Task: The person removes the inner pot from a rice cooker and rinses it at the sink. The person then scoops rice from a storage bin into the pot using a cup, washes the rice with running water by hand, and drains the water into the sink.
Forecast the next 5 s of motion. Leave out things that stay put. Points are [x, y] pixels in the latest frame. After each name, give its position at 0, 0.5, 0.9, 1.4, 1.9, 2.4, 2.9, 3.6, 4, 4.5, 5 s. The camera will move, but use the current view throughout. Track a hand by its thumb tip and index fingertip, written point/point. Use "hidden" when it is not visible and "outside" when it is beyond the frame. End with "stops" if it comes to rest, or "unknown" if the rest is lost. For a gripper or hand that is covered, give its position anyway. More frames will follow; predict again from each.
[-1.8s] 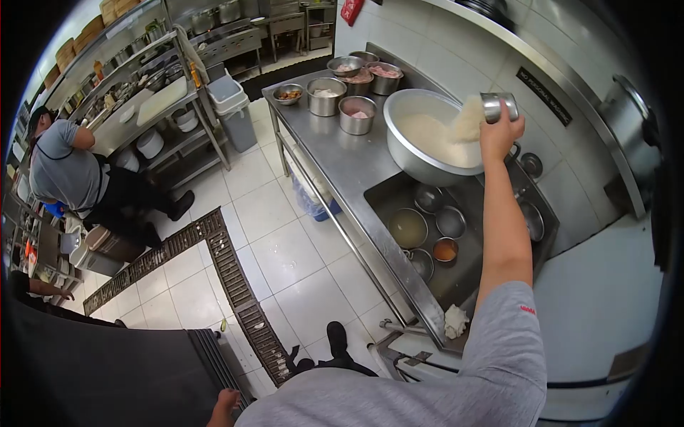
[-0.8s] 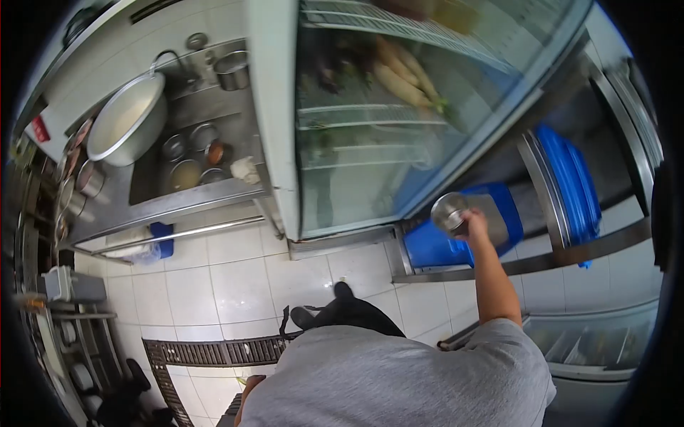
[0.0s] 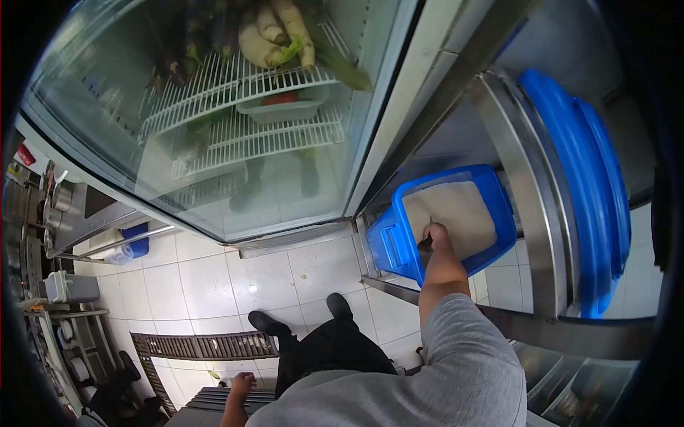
small steel scooping cup: [426, 247] [459, 220] [276, 269] [44, 221] [28, 131] [79, 242] [425, 225] hidden hidden hidden hidden
left hand: [251, 374]/[252, 374] [204, 358]/[204, 356] [185, 380]/[188, 380] [175, 385]/[179, 386] [207, 412]/[211, 413] [153, 369]/[157, 370] [174, 358]/[177, 359] [158, 329]/[161, 330] [138, 356]/[141, 358] [95, 305]/[99, 305] [61, 245]/[63, 245]
right hand: [425, 231]/[426, 228] [453, 238]/[458, 225] [286, 306]/[292, 265] [45, 225]/[50, 214] unknown

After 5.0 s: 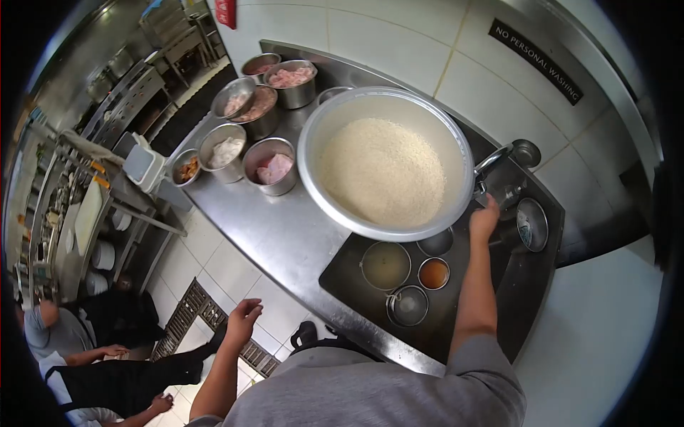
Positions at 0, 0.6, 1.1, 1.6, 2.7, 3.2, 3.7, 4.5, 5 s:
curved chrome faucet: [492, 162] [490, 161] [484, 148] stops
left hand: [261, 310]/[261, 304] [299, 263]/[300, 257] [316, 135]/[309, 115] [324, 140]/[320, 111] [327, 135]/[328, 109] [326, 136]/[327, 108] [332, 119]/[328, 110] stops
right hand: [478, 208]/[486, 191] [487, 170]/[486, 162] [441, 160]/[445, 160] [407, 193]/[413, 182] [347, 172]/[353, 154] [431, 195]/[441, 190] [373, 129]/[375, 131] [426, 171]/[443, 165] [361, 131]/[363, 133]

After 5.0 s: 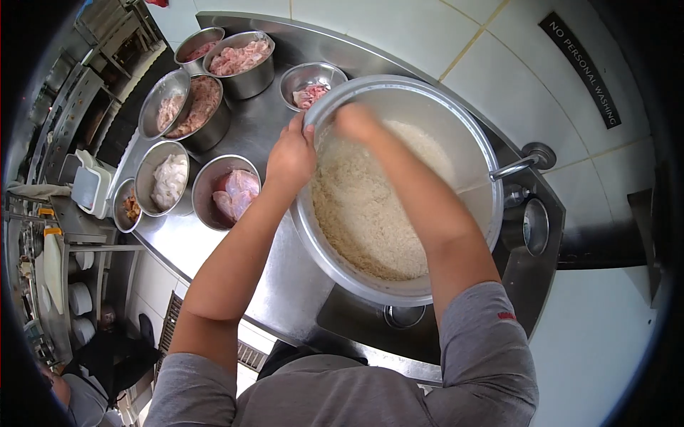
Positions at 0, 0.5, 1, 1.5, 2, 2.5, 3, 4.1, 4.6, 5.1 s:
right hand: [347, 131]/[348, 132] [369, 163]/[379, 146] [420, 194]/[431, 197] [364, 170]/[376, 151] [430, 193]/[430, 181] [419, 161]/[428, 170] [343, 223]/[344, 183] [416, 195]/[432, 191] [356, 248]/[344, 236] [428, 185]/[433, 177]

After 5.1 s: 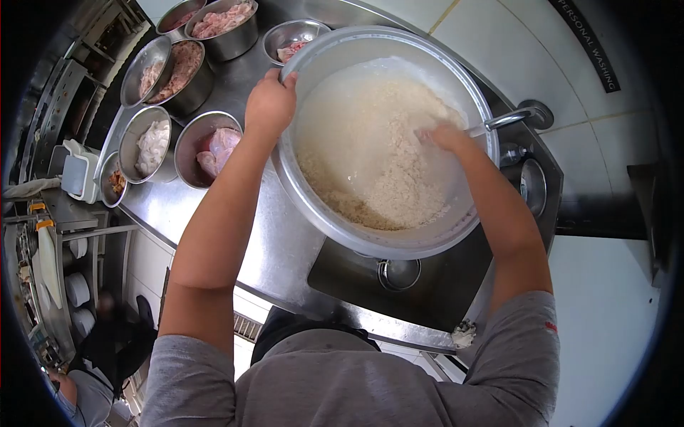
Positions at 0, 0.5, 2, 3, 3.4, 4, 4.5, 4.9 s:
right hand: [419, 137]/[425, 130] [410, 104]/[415, 104] [384, 152]/[404, 146] [333, 124]/[348, 105] [398, 171]/[398, 164] [353, 178]/[352, 176] [405, 145]/[410, 139] [360, 205]/[363, 200]

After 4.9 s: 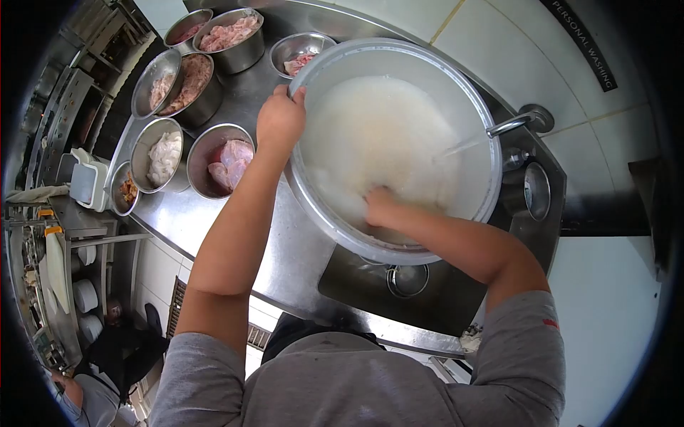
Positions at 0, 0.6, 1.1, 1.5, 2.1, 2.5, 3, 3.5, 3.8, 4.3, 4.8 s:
large metal rice cooker inner pot: [393, 152] [392, 151] [386, 162] [345, 205] [270, 214] [264, 200] [282, 195] [296, 196] [300, 199] [306, 198] [308, 199]
left hand: [300, 90]/[284, 93] [301, 88]/[286, 91] [290, 120]/[271, 105] [237, 176]/[231, 146] [154, 177]/[159, 124] [145, 160]/[152, 104] [153, 160]/[156, 97] [161, 161]/[157, 91] [164, 162]/[158, 86] [170, 162]/[166, 76] [177, 155]/[171, 59]
right hand: [368, 214]/[371, 208] [403, 130]/[407, 122] [480, 151]/[485, 141] [443, 239]/[453, 225] [384, 268]/[395, 252] [381, 255]/[388, 240] [433, 203]/[410, 202] [428, 204]/[412, 201] [417, 204]/[403, 197] [416, 209]/[401, 200] [418, 217]/[402, 204]

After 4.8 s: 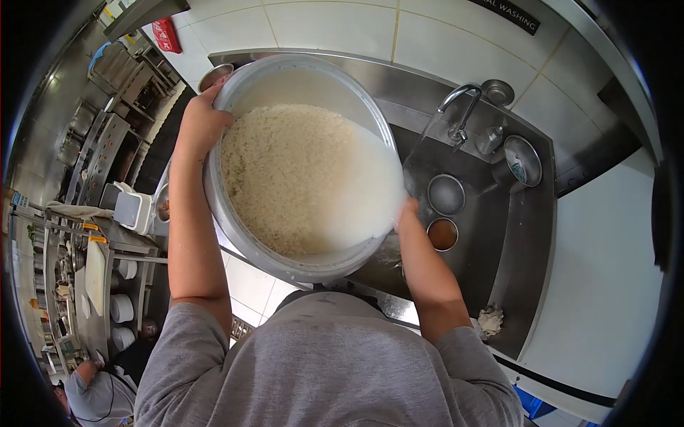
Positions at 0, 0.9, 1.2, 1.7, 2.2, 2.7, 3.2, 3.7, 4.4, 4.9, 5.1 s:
large metal rice cooker inner pot: [303, 168] [304, 167] [305, 166] [307, 164] [307, 162] [328, 159] [360, 137] [355, 134] [352, 135] [357, 136] [357, 135]
left hand: [227, 121]/[224, 84] [232, 117]/[229, 81] [236, 113]/[235, 79] [243, 109]/[244, 75] [246, 106]/[247, 72] [246, 137]/[246, 115] [288, 126]/[279, 120] [292, 137]/[279, 130] [291, 144]/[276, 136] stops
right hand: [406, 194]/[392, 188] [402, 194]/[388, 188] [393, 197]/[385, 193] [400, 198]/[386, 192] [396, 196]/[385, 192] [415, 183]/[416, 170] [449, 147]/[455, 134] [353, 140]/[377, 144] [372, 177]/[361, 163] [351, 123]/[368, 110] [338, 132]/[344, 127]

